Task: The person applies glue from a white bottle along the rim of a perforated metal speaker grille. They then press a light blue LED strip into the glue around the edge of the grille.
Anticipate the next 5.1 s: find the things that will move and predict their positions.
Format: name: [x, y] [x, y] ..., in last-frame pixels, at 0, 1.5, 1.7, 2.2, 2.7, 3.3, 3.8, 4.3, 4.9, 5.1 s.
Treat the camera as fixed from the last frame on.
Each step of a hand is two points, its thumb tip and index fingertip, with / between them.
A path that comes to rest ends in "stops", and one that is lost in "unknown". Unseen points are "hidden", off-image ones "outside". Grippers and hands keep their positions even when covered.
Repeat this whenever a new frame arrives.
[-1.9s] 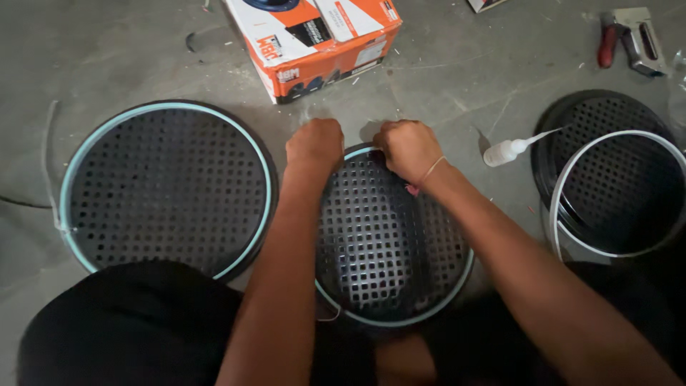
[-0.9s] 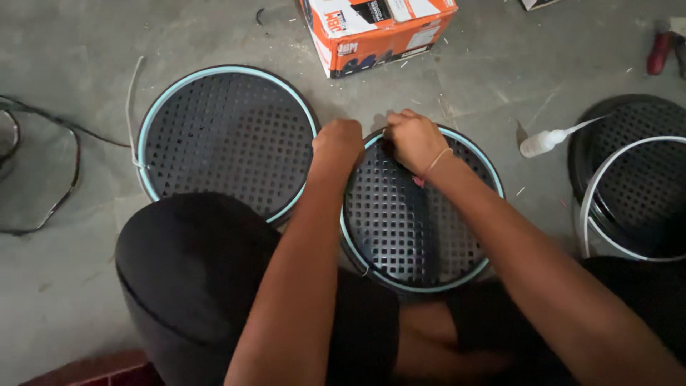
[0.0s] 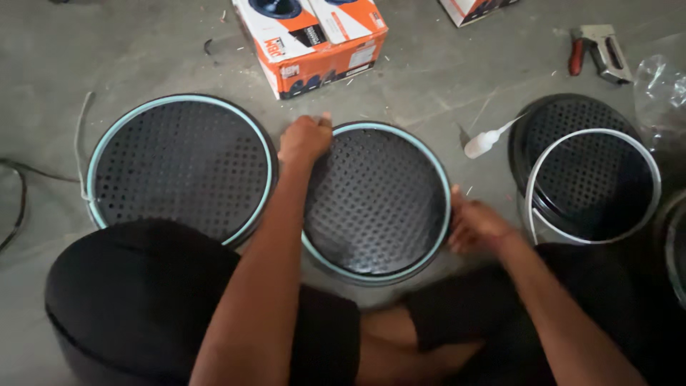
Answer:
black perforated speaker grille with light blue LED strip: [375, 203] [398, 223] stops
white glue bottle with long nozzle: [482, 143] [482, 143] [482, 143] [482, 143] [482, 143] [482, 143] [488, 142] [461, 185] [460, 175] [475, 185]
left hand: [328, 115]/[314, 126] [365, 150]/[385, 141] [365, 146]/[384, 142] [363, 146]/[378, 140] [361, 146]/[374, 135] [355, 141]/[366, 140] stops
right hand: [454, 187]/[447, 229] [419, 152]/[405, 147] [432, 154]/[417, 145] [435, 153]/[420, 146] [418, 149]/[405, 143] [498, 169]/[507, 151] [473, 146]/[483, 135] [460, 193]/[465, 181] [461, 187]/[465, 170] [475, 197]/[482, 180]

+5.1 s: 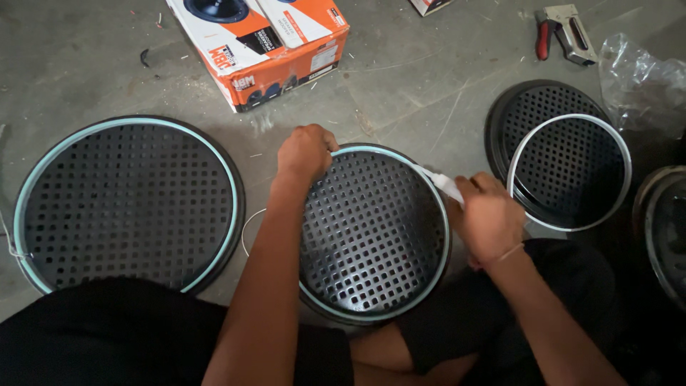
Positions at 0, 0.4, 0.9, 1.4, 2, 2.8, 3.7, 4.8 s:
white glue bottle with long nozzle: [450, 189] [438, 195] [407, 196] [398, 189] [384, 191] [370, 199] [355, 207] [455, 143]
right hand: [451, 202]/[457, 183] [432, 204]/[438, 187] [408, 204]/[410, 191] [405, 196]/[410, 187] [396, 202]/[401, 188] [387, 207]/[391, 198] [376, 212]/[381, 203] [447, 144]/[459, 130]

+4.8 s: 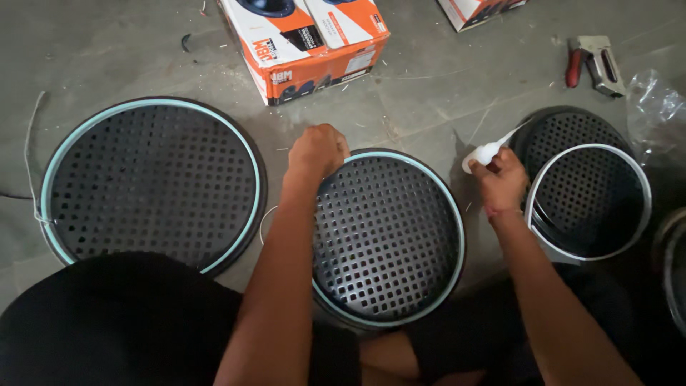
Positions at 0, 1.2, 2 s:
black perforated speaker grille with light blue LED strip: [386, 237] [410, 210] [420, 201]
white glue bottle with long nozzle: [481, 157] [496, 150] [496, 150]
left hand: [337, 150]/[343, 152] [340, 139]/[342, 129] [344, 132]/[345, 122]
right hand: [467, 158]/[480, 145] [522, 206]/[506, 200] [543, 195]/[531, 189]

